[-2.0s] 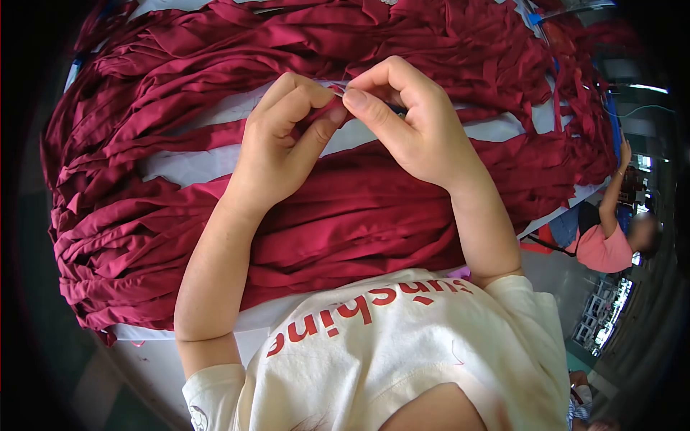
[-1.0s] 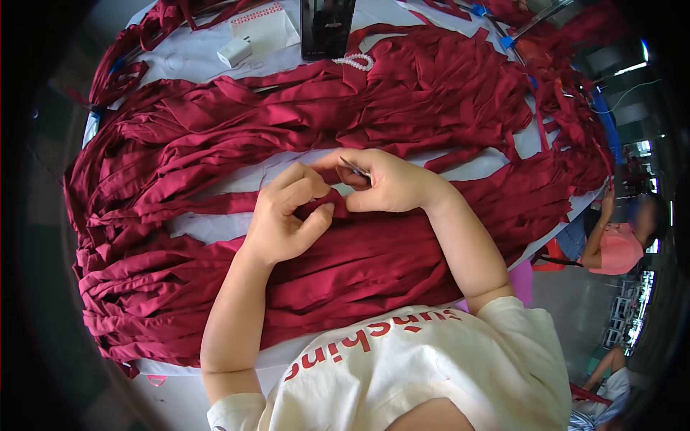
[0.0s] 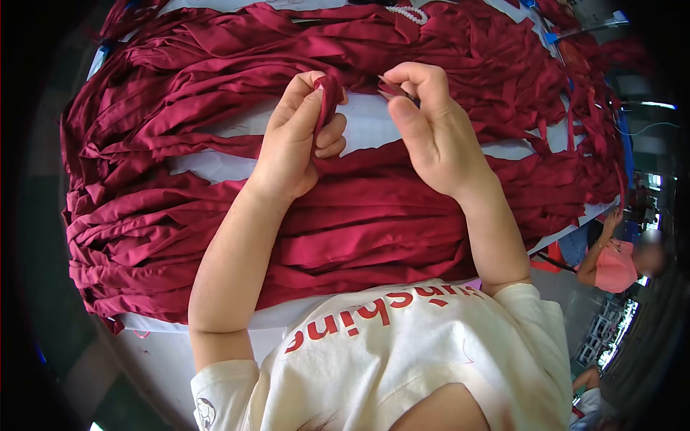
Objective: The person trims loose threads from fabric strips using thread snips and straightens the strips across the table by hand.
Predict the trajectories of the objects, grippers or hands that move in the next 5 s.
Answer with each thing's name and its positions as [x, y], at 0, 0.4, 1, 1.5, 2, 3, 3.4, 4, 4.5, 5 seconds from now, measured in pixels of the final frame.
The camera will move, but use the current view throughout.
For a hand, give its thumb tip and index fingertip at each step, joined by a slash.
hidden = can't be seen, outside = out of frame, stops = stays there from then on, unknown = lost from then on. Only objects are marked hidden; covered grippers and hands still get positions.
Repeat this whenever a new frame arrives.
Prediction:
metal thread snips: [397, 89] [363, 104] [374, 95] [516, 84] [551, 129] [493, 306] [558, 132] [529, 175] [387, 318] [304, 382]
long burgundy fabric strip: [328, 99] [337, 105] [340, 102] [415, 112] [441, 132] [264, 196] [267, 187] [157, 372] [302, 356] [256, 388]
left hand: [319, 86]/[325, 80] [335, 97]/[338, 88] [331, 91]/[332, 86] [361, 126]/[344, 117] [359, 139]/[346, 131] [79, 325]/[67, 316] [72, 342]/[70, 331] [140, 376]/[132, 335] [198, 370]/[209, 354] [203, 409]/[222, 411]
right hand: [384, 106]/[396, 79] [355, 115]/[372, 100] [357, 121]/[376, 92] [494, 90]/[483, 94] [530, 141]/[522, 140] [483, 288]/[501, 281] [550, 128]/[557, 129] [491, 130]/[503, 133] [337, 309]/[327, 285] [271, 375]/[255, 352]

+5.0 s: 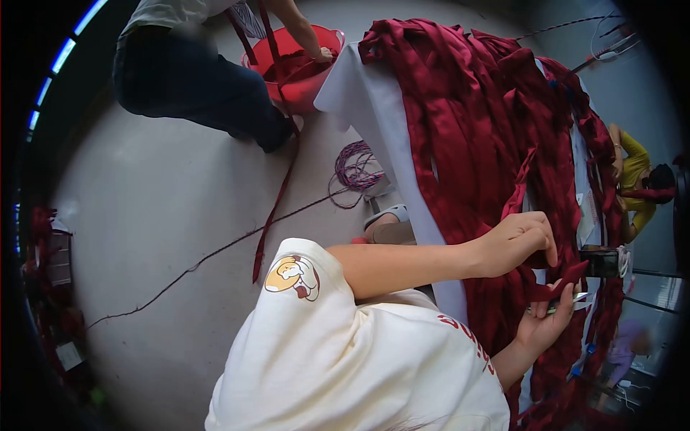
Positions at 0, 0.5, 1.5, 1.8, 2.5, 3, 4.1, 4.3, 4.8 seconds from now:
metal thread snips: [571, 302] [564, 297] [562, 308] [563, 312] [562, 323] [564, 324] [560, 328] [561, 324] [562, 316]
long burgundy fabric strip: [544, 280] [554, 273] [547, 282] [548, 286] [559, 303] [559, 298] [558, 307] [558, 303] [545, 299]
left hand: [547, 245]/[550, 262] [551, 282]/[553, 262] [550, 275]/[550, 268] [549, 273]/[547, 268] [567, 296]/[566, 291] [559, 295]/[558, 289] [557, 307]/[552, 302] [555, 303]/[551, 298] [556, 290]/[553, 286]
right hand: [570, 289]/[572, 280] [555, 282]/[561, 275] [554, 293]/[556, 285] [555, 293]/[557, 290] [558, 308]/[557, 303] [559, 305]/[560, 306] [557, 309]/[553, 308] [559, 305]/[554, 304] [558, 298]/[553, 296]

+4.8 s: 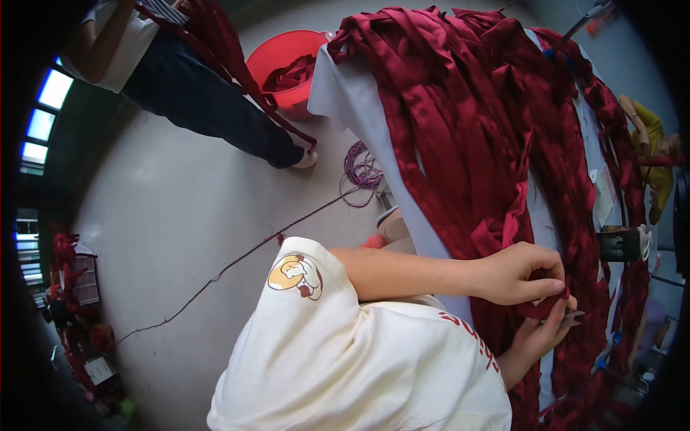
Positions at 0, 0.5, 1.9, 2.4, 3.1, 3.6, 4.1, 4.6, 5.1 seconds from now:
metal thread snips: [569, 319] [583, 339] [574, 347] hidden hidden hidden hidden hidden hidden
long burgundy fabric strip: [548, 302] [574, 319] [581, 311] [588, 329] [571, 317] [561, 328] [547, 331] [548, 335] [544, 328]
left hand: [557, 293]/[554, 287] [579, 309]/[582, 297] [586, 297]/[588, 291] [597, 207]/[606, 188] [551, 295]/[569, 282] [285, 57]/[267, 47] [553, 193]/[549, 173] [572, 224]/[579, 203] [519, 96]/[503, 70]
right hand: [564, 299]/[559, 296] [580, 318]/[576, 316] [573, 324]/[585, 326] unknown

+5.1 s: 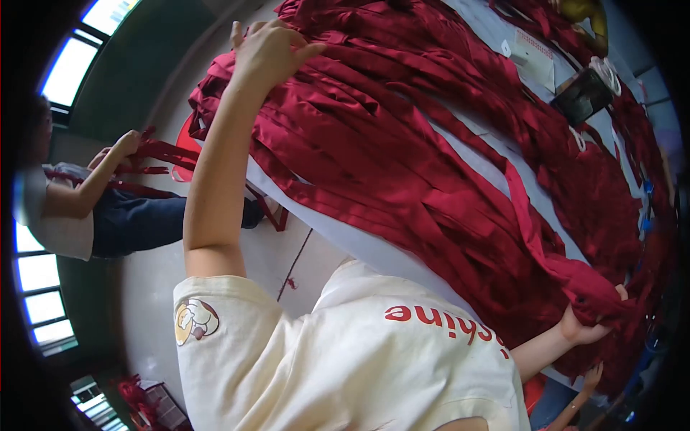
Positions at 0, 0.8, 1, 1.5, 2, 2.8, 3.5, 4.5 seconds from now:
metal thread snips: hidden hidden [611, 275] [597, 288] [605, 295] [626, 329] [625, 322] [622, 335]
long burgundy fabric strip: [539, 242] [546, 259] [575, 236] [602, 260] [608, 243] [587, 178] [563, 250] [523, 231]
left hand: [322, 50]/[298, 41] [442, 5]/outside [529, 131]/[527, 118] [610, 252]/[607, 246] [609, 224]/[609, 225] [424, 25]/[433, 16] [407, 35]/[367, 43] [338, 19]/[342, 13]
right hand: [618, 321]/[623, 291] [622, 301]/[621, 281] [619, 257]/[612, 249] [592, 267]/[591, 259] [598, 273]/[608, 258] [634, 308]/[635, 301] [627, 299]/[634, 286] [624, 309]/[631, 295]

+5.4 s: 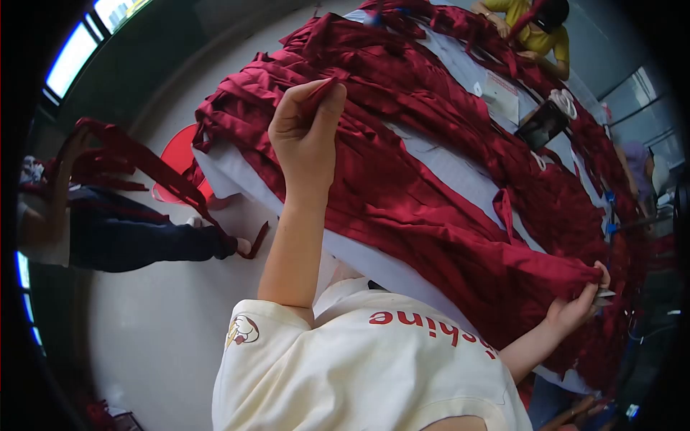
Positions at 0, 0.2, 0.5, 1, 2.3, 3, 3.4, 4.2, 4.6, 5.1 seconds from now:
metal thread snips: [602, 297] [601, 264] [615, 220] hidden hidden hidden hidden [581, 223] [622, 275] [585, 250]
long burgundy fabric strip: [474, 239] [523, 246] [581, 209] [486, 71] [478, 214] hidden hidden hidden hidden hidden
long burgundy fabric strip: hidden hidden hidden hidden hidden hidden [535, 174] [547, 174] [572, 176] [551, 189]
left hand: [334, 93]/[325, 82] [464, 99]/[462, 89] [544, 229]/[550, 218] outside outside [424, 44]/[418, 46] [501, 151]/[502, 141] [497, 150]/[517, 127] [485, 83]/[489, 79] [483, 127]/[503, 120]
right hand: [595, 277]/[598, 265] [591, 245]/[594, 234] [607, 217]/[612, 205] [656, 302]/[654, 302] [598, 346]/[596, 352] [607, 280]/[610, 273] [551, 211]/[550, 207] [570, 209]/[574, 204] [618, 259]/[623, 253] [589, 275]/[594, 269]

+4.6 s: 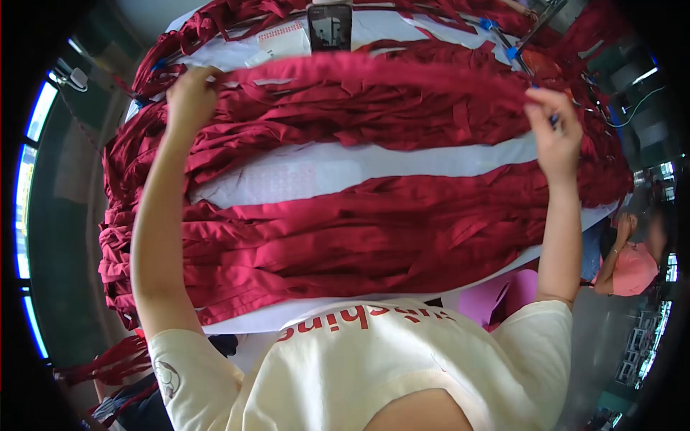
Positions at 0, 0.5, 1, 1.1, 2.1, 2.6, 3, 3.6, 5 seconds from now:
metal thread snips: [553, 119] [471, 126] [406, 138] [392, 141] [555, 140] [555, 136] [562, 138] [579, 131] hidden
long burgundy fabric strip: [367, 68] [356, 107] [347, 143] [337, 142] [348, 137] [289, 153] [312, 163] [494, 139] hidden
left hand: [214, 82]/[217, 71] [222, 142]/[229, 115] [278, 141]/[271, 128] [277, 162]/[271, 146] [200, 148]/[209, 160] [195, 186]/[202, 189] [202, 210]/[224, 190] [458, 171]/[461, 130] unknown
right hand: [530, 102]/[532, 90] [517, 127]/[518, 116] [421, 128]/[422, 118] [394, 144]/[396, 134] [542, 134]/[541, 129] [543, 128]/[541, 123] [551, 130]/[549, 126] [544, 98]/[539, 101] unknown

